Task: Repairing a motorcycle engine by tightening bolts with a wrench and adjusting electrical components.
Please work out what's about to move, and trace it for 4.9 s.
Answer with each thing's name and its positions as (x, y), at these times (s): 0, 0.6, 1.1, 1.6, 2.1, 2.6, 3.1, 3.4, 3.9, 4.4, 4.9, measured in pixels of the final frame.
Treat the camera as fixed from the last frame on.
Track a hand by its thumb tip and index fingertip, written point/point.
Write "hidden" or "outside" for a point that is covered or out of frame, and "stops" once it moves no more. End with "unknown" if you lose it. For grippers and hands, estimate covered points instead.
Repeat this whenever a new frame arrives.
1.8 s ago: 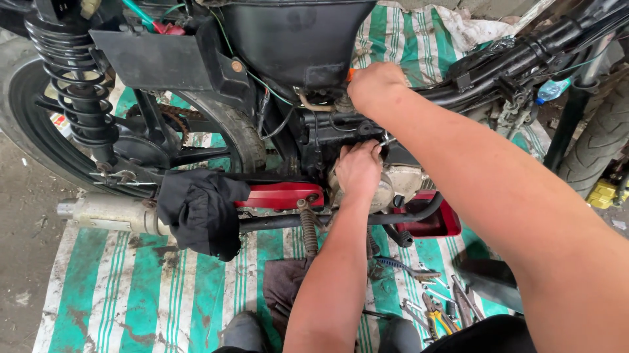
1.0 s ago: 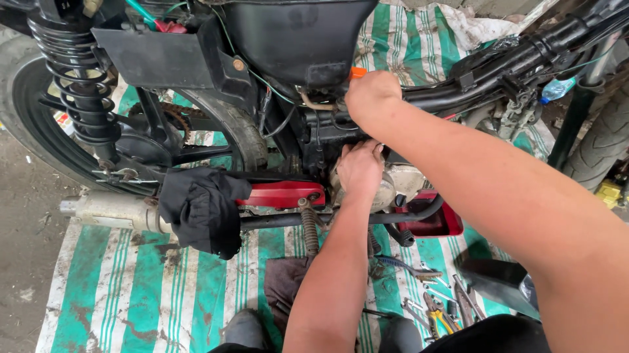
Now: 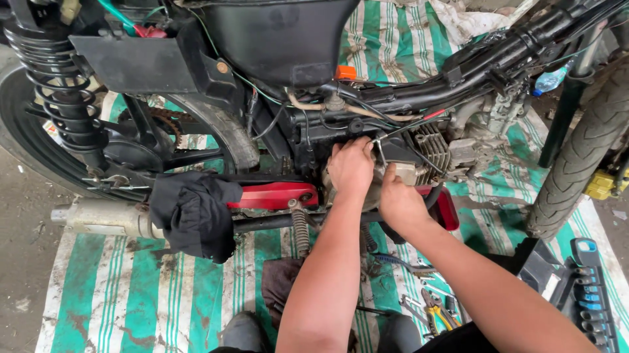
silver combination wrench: (383, 160) (424, 223) (428, 225) (430, 229) (432, 226) (437, 227) (428, 129) (389, 115) (375, 111) (372, 119) (376, 130)
left hand: (370, 143)/(371, 142) (373, 147)/(371, 141) (371, 143)/(370, 139) (323, 175)/(327, 170) (341, 165)/(340, 164) (343, 164)/(341, 164) (357, 152)/(356, 151) (356, 155)/(355, 152) (350, 156)/(353, 154) stops
right hand: (393, 193)/(395, 166) (448, 242)/(437, 235) (452, 243)/(439, 234) (455, 242)/(443, 238) (459, 239)/(448, 235) (459, 235)/(444, 227) (438, 136)/(434, 129) (387, 103)/(390, 105) (373, 93)/(381, 107) (368, 103)/(379, 112) (368, 102)/(376, 108)

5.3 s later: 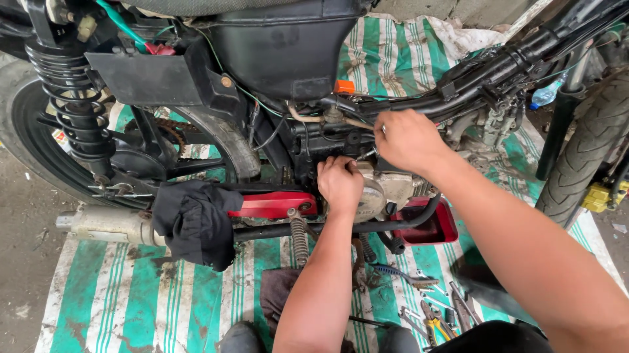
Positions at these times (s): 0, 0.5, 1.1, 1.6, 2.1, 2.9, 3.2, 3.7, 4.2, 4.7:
silver combination wrench: (383, 131) (392, 181) (378, 175) (371, 175) (438, 215) (452, 208) (448, 209) (449, 207) (458, 208) (428, 211)
left hand: (352, 164)/(350, 165) (351, 163)/(349, 164) (351, 162)/(349, 164) (350, 162)/(349, 163) (349, 164)/(350, 166) (334, 168)/(337, 167) (326, 174)/(332, 171) (327, 175)/(327, 175) stops
right hand: (381, 132)/(382, 133) (390, 176)/(386, 172) (376, 199)/(382, 193) (360, 211)/(369, 199) (427, 231)/(426, 231) (441, 213)/(435, 220) (436, 213)/(429, 218) (437, 212)/(430, 217) (445, 215)/(435, 219) (433, 220)/(422, 222)

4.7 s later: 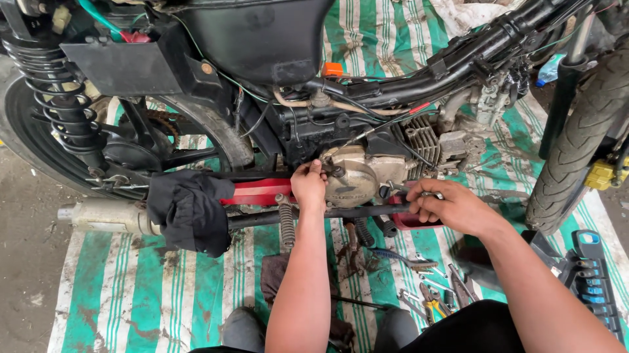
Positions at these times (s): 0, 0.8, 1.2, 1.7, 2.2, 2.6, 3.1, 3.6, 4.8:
right hand: (422, 201)/(411, 204) (418, 207)/(407, 210) stops

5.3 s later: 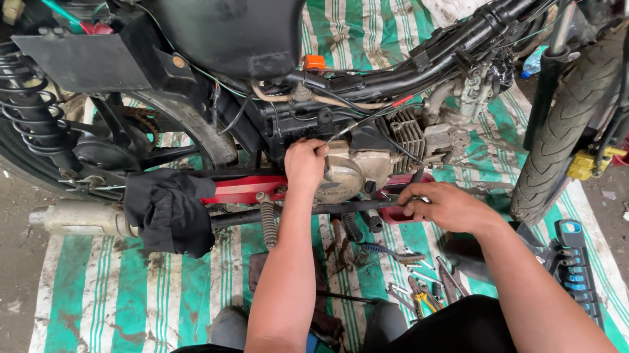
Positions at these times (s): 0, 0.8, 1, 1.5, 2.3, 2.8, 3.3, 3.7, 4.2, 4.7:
left hand: (326, 147)/(326, 144) (341, 137)/(334, 132) (342, 139)/(337, 132) (338, 141)/(334, 135) (321, 142)/(329, 132) (303, 143)/(311, 132) (332, 147)/(332, 131) (327, 152)/(332, 133) (325, 151)/(337, 140) (320, 149)/(316, 123)
right hand: (412, 204)/(402, 209) (418, 207)/(404, 210) (418, 207)/(405, 209) (416, 207)/(404, 209) (414, 206)/(402, 208) (414, 207)/(402, 210) (417, 217)/(404, 219) (410, 211)/(398, 215) stops

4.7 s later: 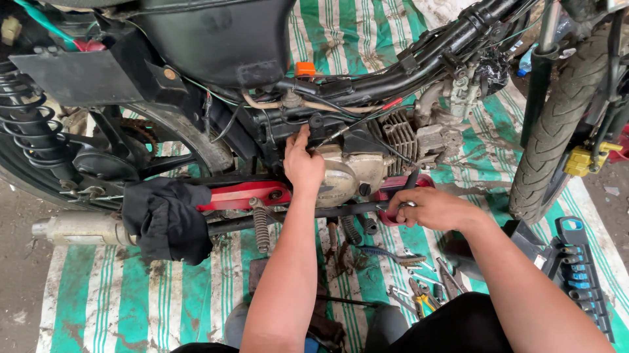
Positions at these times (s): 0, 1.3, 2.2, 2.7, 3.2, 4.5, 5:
left hand: (313, 153)/(308, 128) (292, 146)/(286, 132) (318, 144)/(319, 144) (320, 145)/(310, 129) (329, 145)/(320, 142) (318, 146)/(313, 125) (321, 134)/(322, 133)

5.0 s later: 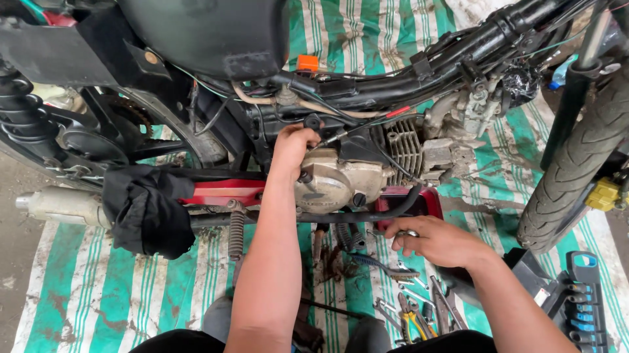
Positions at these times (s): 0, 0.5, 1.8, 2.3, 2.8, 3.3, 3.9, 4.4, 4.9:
silver combination wrench: (397, 233) (410, 234) (401, 218) (404, 214) (413, 188) (408, 174) (389, 174) (378, 167) (379, 169)
left hand: (322, 137)/(323, 136) (293, 141)/(292, 154) (299, 330)/(302, 319) (307, 339)/(303, 312) (308, 337)/(304, 310) (309, 335)/(300, 312) (314, 324)/(305, 306) (311, 321)/(303, 304) (312, 319)/(304, 303)
right hand: (405, 241)/(390, 242) (416, 242)/(397, 240) (408, 228)/(391, 223) (416, 222)/(395, 217) (416, 199)/(408, 187) (429, 175)/(434, 182) (404, 172)/(403, 177) (392, 167)/(394, 171) (396, 169)/(396, 172)

